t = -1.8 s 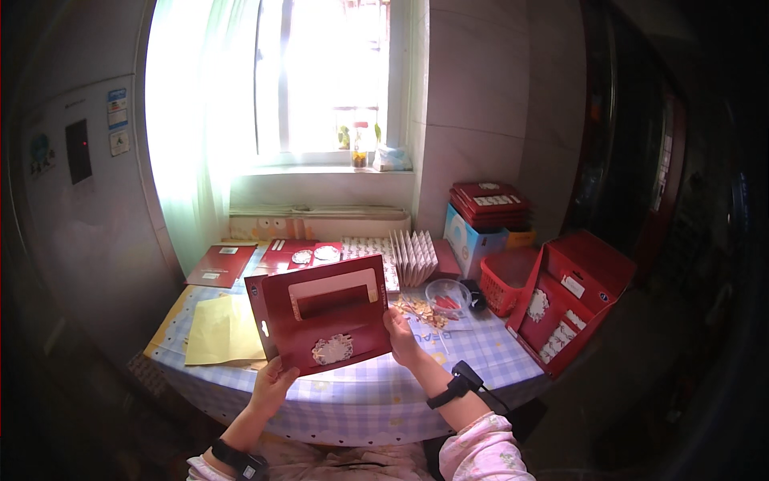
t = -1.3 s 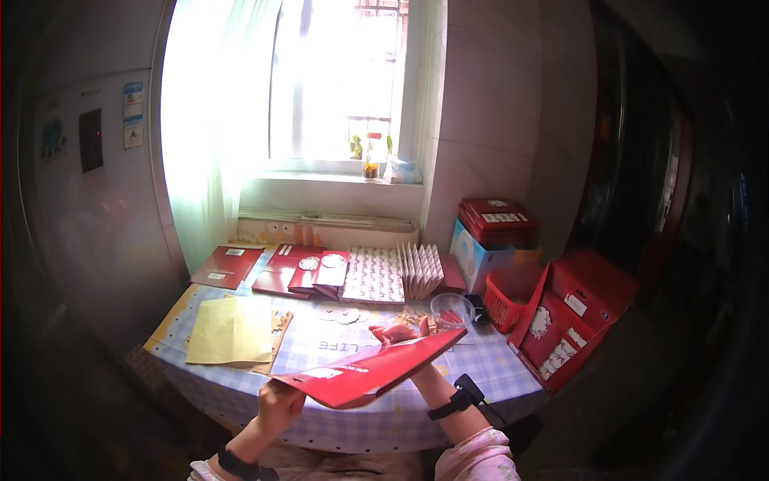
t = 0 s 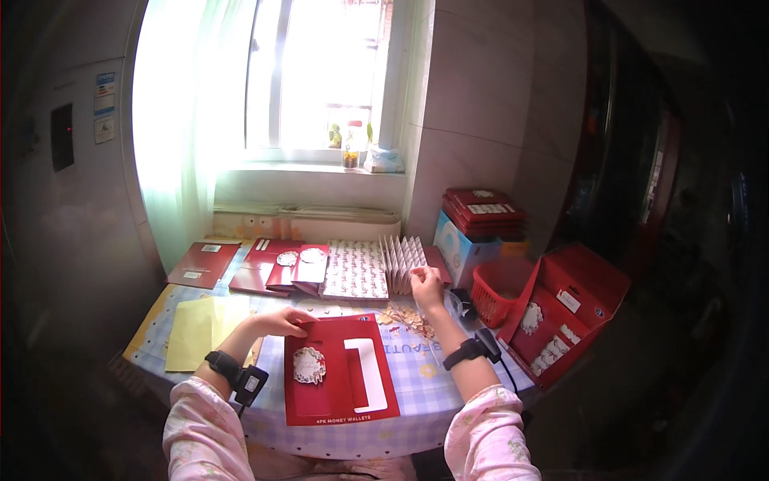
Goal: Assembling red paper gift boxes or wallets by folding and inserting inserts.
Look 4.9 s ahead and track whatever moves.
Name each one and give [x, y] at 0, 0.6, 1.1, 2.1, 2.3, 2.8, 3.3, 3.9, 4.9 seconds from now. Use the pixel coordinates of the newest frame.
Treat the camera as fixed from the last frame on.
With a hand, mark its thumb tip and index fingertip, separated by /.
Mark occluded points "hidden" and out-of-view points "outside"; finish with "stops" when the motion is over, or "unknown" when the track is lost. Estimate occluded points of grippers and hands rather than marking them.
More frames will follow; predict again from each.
bunch of bow-patterned wallets and red envelopes: hidden hidden hidden [435, 258] [434, 257] [424, 261] [389, 216] [300, 297] [307, 303]
left hand: [305, 337]/[319, 323] [308, 317]/[312, 311] [309, 324]/[313, 320] [311, 327]/[315, 324] [311, 327]/[314, 323] [310, 328]/[313, 324] [308, 316]/[305, 300] [274, 297]/[293, 291] [279, 299]/[287, 297]
right hand: [412, 275]/[413, 272] [426, 278]/[425, 268] [422, 278]/[430, 269] [447, 263]/[442, 262] [444, 261]/[441, 262] [420, 269]/[431, 268] [414, 233]/[416, 238] [336, 309]/[327, 313] [338, 308]/[338, 306]

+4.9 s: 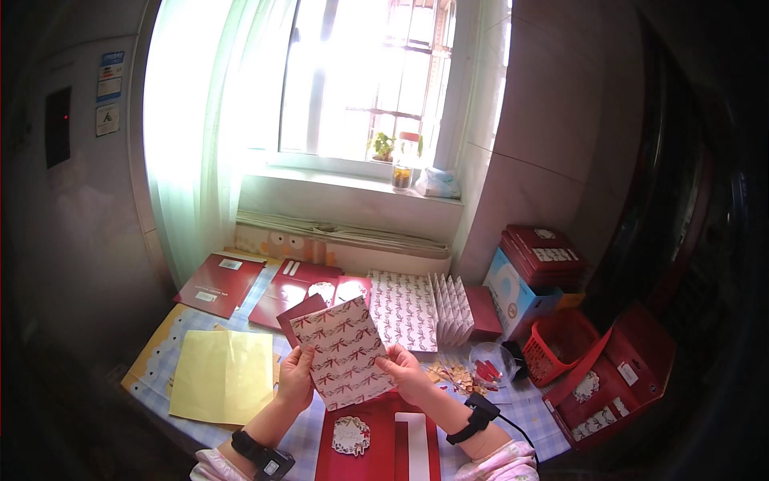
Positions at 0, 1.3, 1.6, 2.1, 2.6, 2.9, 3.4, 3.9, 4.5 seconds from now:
bunch of bow-patterned wallets and red envelopes: [341, 352] [348, 353] [336, 345] [342, 331] [336, 335] [324, 327] [327, 348] [325, 352] [314, 355]
left hand: [308, 347]/[318, 344] [246, 339]/[243, 310] [302, 351]/[301, 334] [307, 347]/[305, 336] [329, 361]/[323, 347] [311, 346]/[304, 336] [328, 362]/[315, 334] [336, 367]/[332, 347] [277, 363]/[278, 342]
right hand: [377, 360]/[377, 356] [381, 360]/[370, 360] [380, 358]/[369, 358] [405, 334]/[402, 323] [353, 380]/[345, 360] [358, 354]/[381, 312] [332, 365]/[339, 338] [333, 366]/[338, 347] [350, 356]/[348, 346]

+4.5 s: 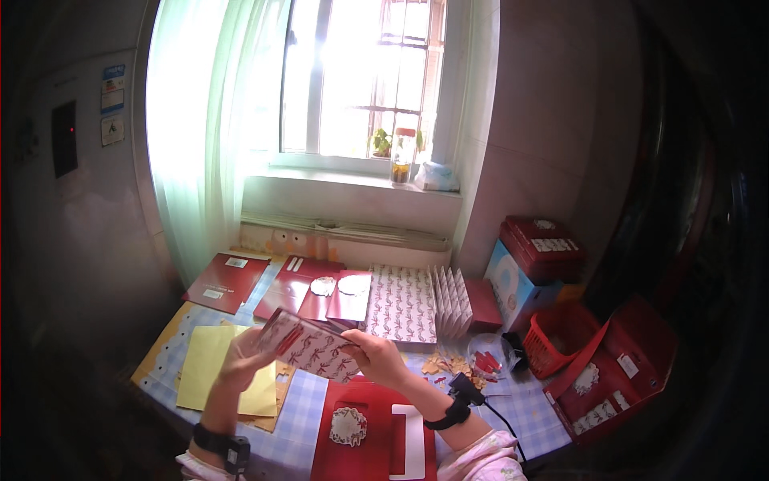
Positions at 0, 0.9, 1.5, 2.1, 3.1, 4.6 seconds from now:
red windowed money-wallet box: [375, 429] [374, 431] [382, 433] [380, 438] [376, 451] [359, 442]
bunch of bow-patterned wallets and red envelopes: [310, 346] [253, 425] [246, 439] [257, 451] [256, 446] [263, 444]
left hand: [274, 355]/[275, 334] [240, 446]/[233, 440] [225, 457]/[227, 458] [228, 451]/[234, 452] [234, 467]/[245, 468] [251, 469]/[238, 459]
right hand: [346, 348]/[344, 337] [350, 446]/[361, 405] [400, 445]/[357, 424] [381, 437]/[392, 432] [374, 451]/[379, 447] [332, 437]/[309, 403]

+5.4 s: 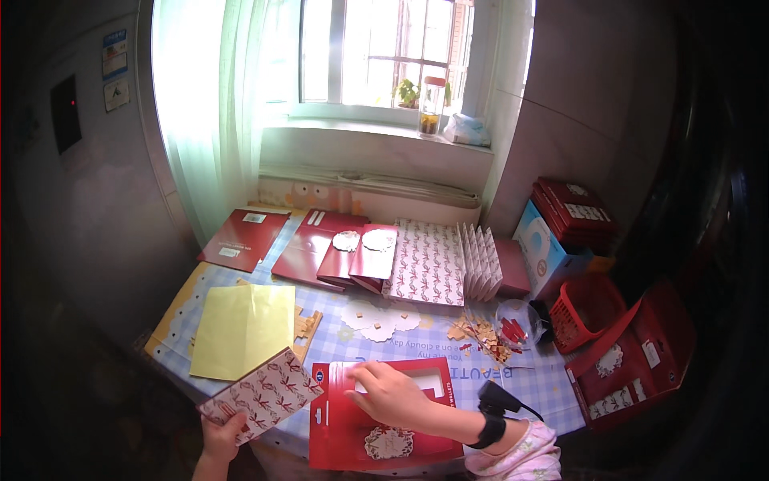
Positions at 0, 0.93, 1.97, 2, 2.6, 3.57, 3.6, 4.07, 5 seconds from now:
red windowed money-wallet box: [384, 412] [385, 422] [380, 432] [380, 432] [379, 415] [377, 399] [377, 399] [377, 396] [376, 390]
bunch of bow-patterned wallets and red envelopes: [263, 396] [296, 424] [342, 417] [343, 416] [361, 397] [391, 393] [390, 393] [391, 389] [392, 379]
left hand: [244, 414]/[241, 399] [282, 439]/[280, 419] [299, 422]/[303, 417] [301, 421]/[305, 416] [312, 402]/[315, 387] [323, 409]/[323, 394] [323, 409]/[322, 394] [333, 410]/[332, 377] [326, 398]/[335, 381]
right hand: [348, 392]/[354, 377] [370, 417]/[380, 408] [364, 433]/[371, 425] [364, 433]/[370, 424] [411, 376]/[429, 348] [470, 347]/[439, 329] [470, 347]/[439, 329] [470, 343]/[439, 325] [461, 343]/[448, 338]

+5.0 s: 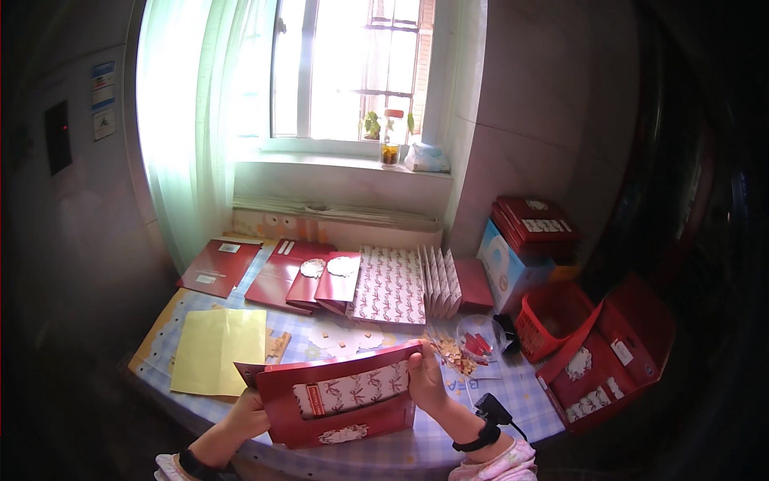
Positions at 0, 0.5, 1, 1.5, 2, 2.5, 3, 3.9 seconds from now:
red windowed money-wallet box: [336, 399] [337, 395] [357, 340] [343, 316] [359, 338] stops
bunch of bow-patterned wallets and red envelopes: [351, 390] [351, 388] [383, 335] [385, 334] [389, 363] stops
left hand: [293, 408]/[300, 392] [295, 403]/[303, 386] [275, 380]/[247, 339] [298, 330]/[291, 305] [324, 343]/[316, 312] [326, 351]/[318, 320] [326, 348]/[317, 318] [326, 348]/[310, 308]
right hand: [412, 354]/[402, 351] [403, 359]/[404, 348] [432, 340]/[435, 333] [433, 354]/[435, 341] [383, 357]/[402, 326] [388, 356]/[400, 334] [399, 356]/[392, 348] [402, 355]/[399, 349]

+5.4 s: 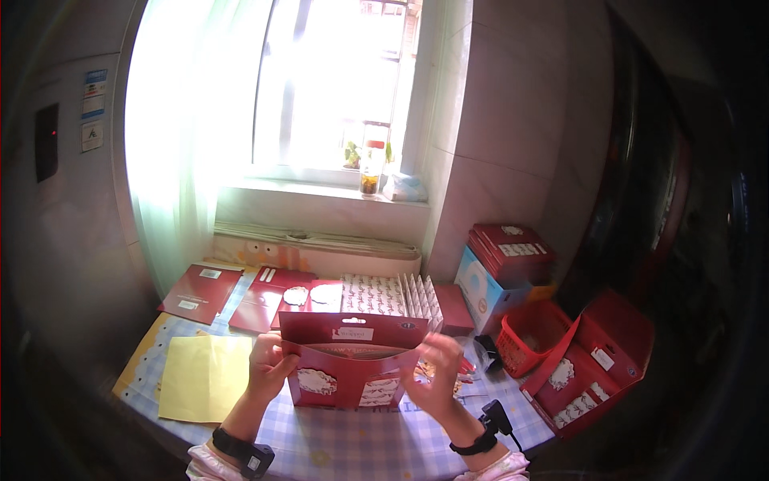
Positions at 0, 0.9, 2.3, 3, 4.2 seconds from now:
left hand: [295, 358]/[283, 342] [297, 364]/[289, 350] [319, 368]/[309, 348] [331, 367]/[331, 354] [327, 370]/[328, 356]
right hand: [405, 360]/[426, 343] [323, 368]/[319, 347] [364, 370]/[354, 349] [362, 369]/[357, 345] [383, 365]/[377, 346]

